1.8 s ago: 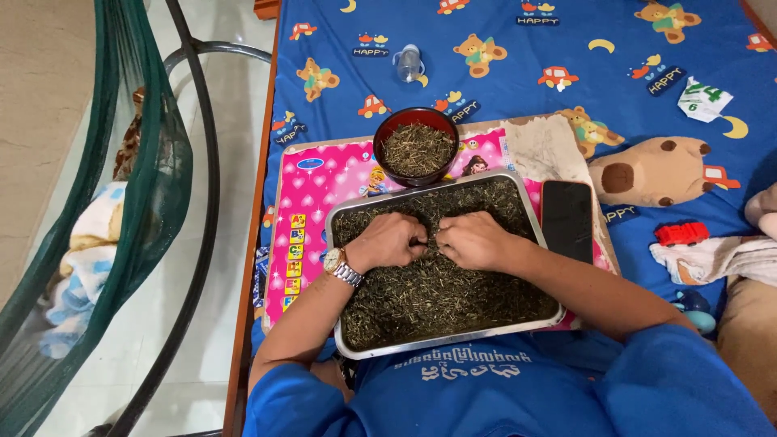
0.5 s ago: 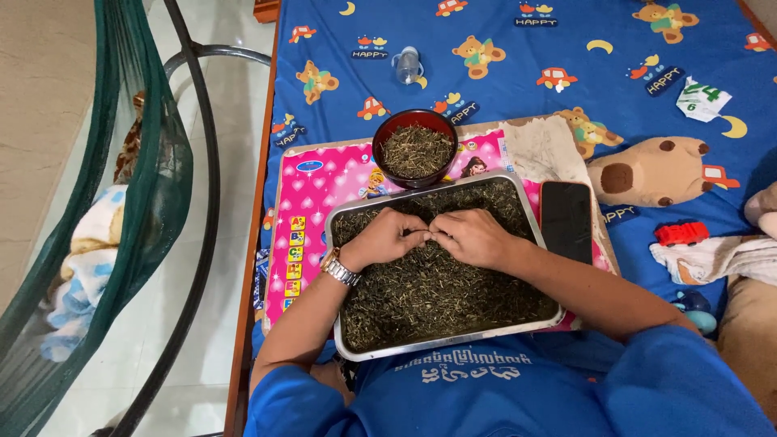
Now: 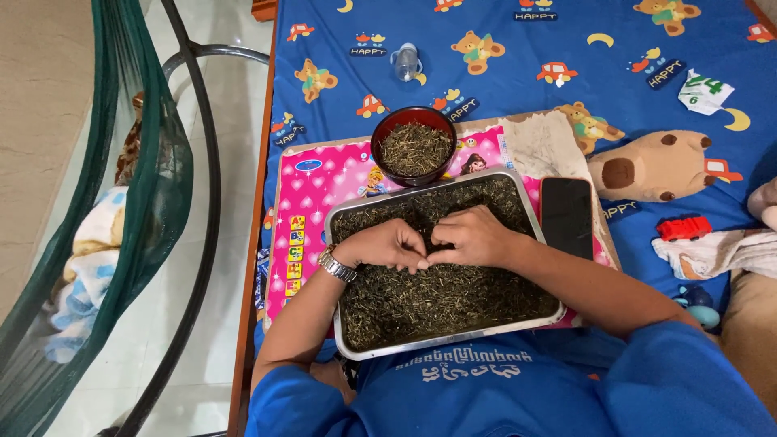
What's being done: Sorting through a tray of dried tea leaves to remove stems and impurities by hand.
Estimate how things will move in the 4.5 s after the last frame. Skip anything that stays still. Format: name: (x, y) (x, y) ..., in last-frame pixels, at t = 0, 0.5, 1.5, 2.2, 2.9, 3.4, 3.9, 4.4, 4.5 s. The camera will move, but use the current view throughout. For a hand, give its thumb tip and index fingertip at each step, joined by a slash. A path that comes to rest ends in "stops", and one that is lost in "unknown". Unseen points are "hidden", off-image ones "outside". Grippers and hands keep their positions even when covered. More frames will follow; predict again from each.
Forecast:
left hand: (425, 267)/(426, 268) (424, 260)/(426, 262) (420, 245)/(421, 243) (420, 248)/(419, 245) (420, 246)/(425, 243) (423, 259)/(429, 252) (418, 254)/(421, 252) stops
right hand: (426, 259)/(443, 244) (423, 261)/(436, 245) (439, 246)/(444, 243) (440, 254)/(442, 250) (439, 259)/(441, 251) (442, 264)/(443, 254) (439, 261)/(443, 255) stops

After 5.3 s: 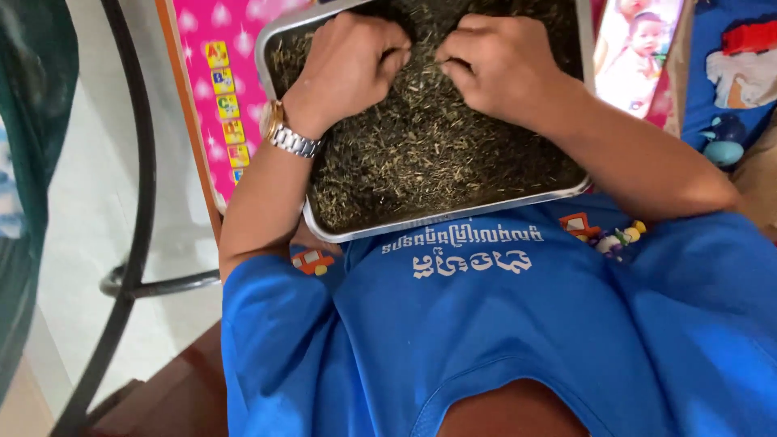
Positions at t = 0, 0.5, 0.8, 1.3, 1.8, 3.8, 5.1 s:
dried tea leaves: (435, 107) (433, 116) (435, 128) (432, 126) (432, 117) (432, 102) (430, 106)
left hand: (396, 50)/(394, 68) (400, 83)/(399, 89) (405, 93)/(406, 92) (413, 69)/(404, 72) outside outside (341, 59)/(354, 51)
right hand: (444, 61)/(437, 60) (438, 63)/(428, 57) (432, 80)/(448, 76) (440, 74)/(439, 69) (436, 72)/(448, 69) (452, 45)/(442, 24) (403, 32)/(390, 34)

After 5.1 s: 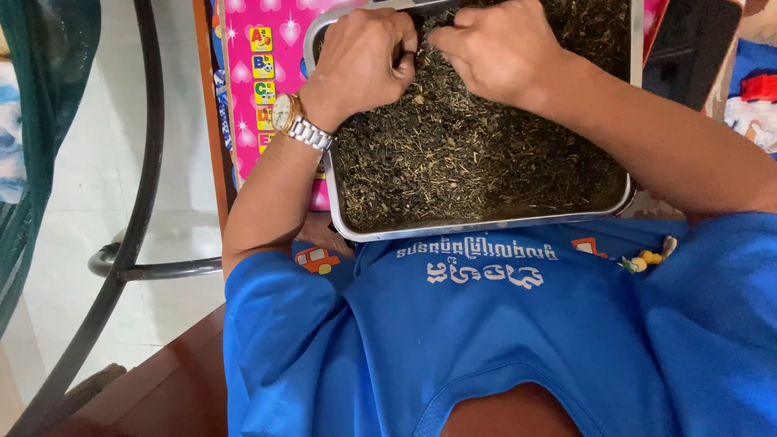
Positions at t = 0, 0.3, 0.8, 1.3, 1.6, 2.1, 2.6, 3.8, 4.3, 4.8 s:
dried tea leaves: (471, 119) (469, 113) (468, 112) (466, 113) (470, 119) (470, 119) (470, 119) (469, 116) (472, 117) (468, 93)
left hand: (391, 62)/(406, 56) (391, 60)/(405, 51) (398, 60)/(407, 51) (412, 62)/(414, 56) (448, 79)/(457, 48) (454, 80)/(447, 85) (433, 10)/(412, 27) (423, 69)/(432, 87) (385, 71)/(366, 70) (460, 105)/(462, 81)
right hand: (457, 43)/(441, 43) (465, 46)/(451, 44) (469, 39)/(467, 43) (466, 63)/(465, 63) (455, 72)/(462, 76) (450, 91)/(450, 85) (476, 59)/(471, 46) unknown

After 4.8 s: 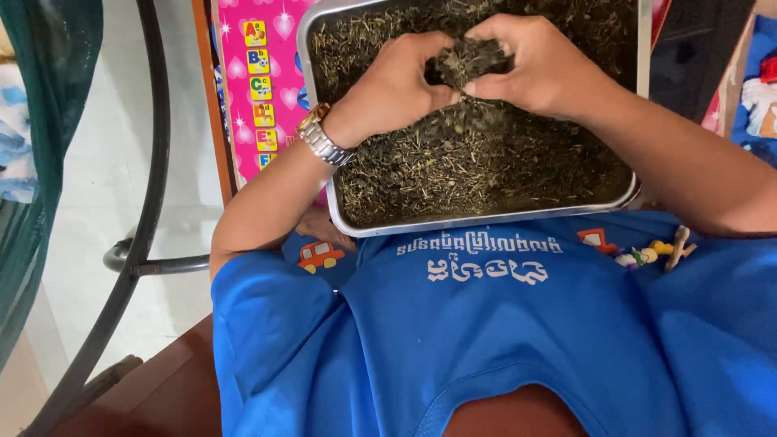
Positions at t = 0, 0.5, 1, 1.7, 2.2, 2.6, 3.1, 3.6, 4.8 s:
dried tea leaves: (469, 83) (467, 108) (475, 107) (470, 136) (472, 124) (472, 124) (472, 124) (462, 126) (466, 110)
left hand: (460, 95)/(461, 71) (395, 105)/(412, 63) (439, 112)/(440, 130) (446, 82)/(442, 91) (455, 77)/(454, 84) (447, 79)/(452, 86) (416, 67)/(433, 84) (412, 93)/(428, 101) (402, 67)/(399, 56)
right hand: (469, 85)/(466, 35) (527, 62)/(509, 42) (489, 70)/(503, 90) (471, 88)/(471, 100) (474, 79)/(468, 81) (483, 63)/(474, 65) outside (459, 99)/(460, 99) (472, 42)/(475, 50)

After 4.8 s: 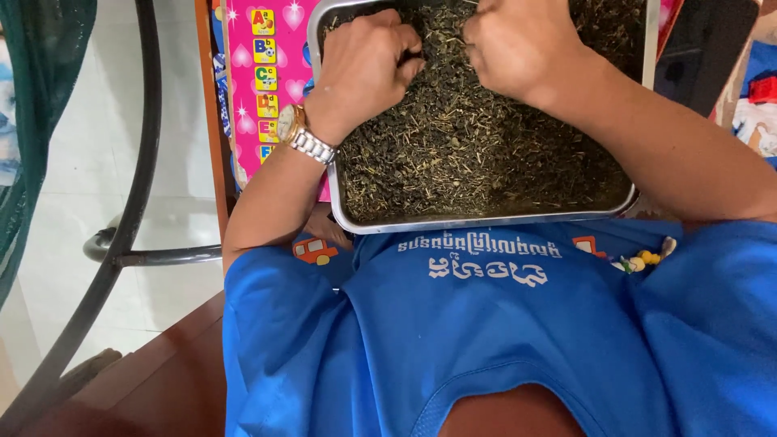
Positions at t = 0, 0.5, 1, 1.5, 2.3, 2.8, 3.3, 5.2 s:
left hand: (415, 62)/(412, 52) (403, 64)/(411, 77) (397, 50)/(411, 59) (400, 52)/(413, 57) (411, 94)/(422, 97) (407, 74)/(424, 78) (415, 72)/(424, 68) (405, 76)/(417, 95)

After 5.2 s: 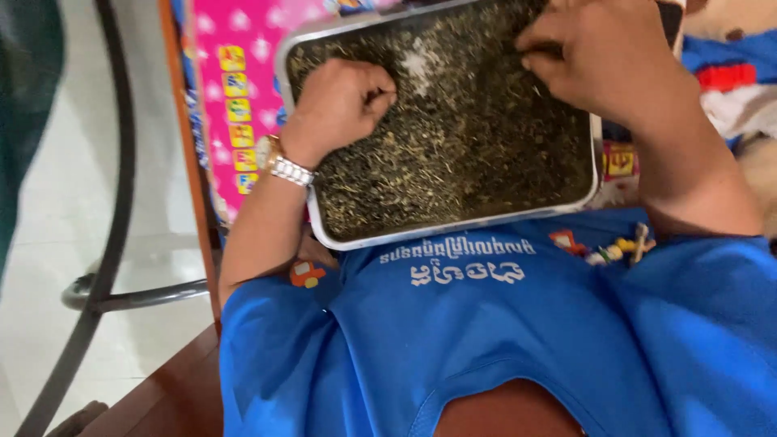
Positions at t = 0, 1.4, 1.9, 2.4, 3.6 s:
dried tea leaves: (447, 124) (448, 130) (449, 128) (446, 117) (435, 109)
left hand: (376, 93)/(389, 110) (379, 92)/(389, 108) (381, 92)/(394, 97) (373, 91)/(384, 108) (397, 118)/(420, 67)

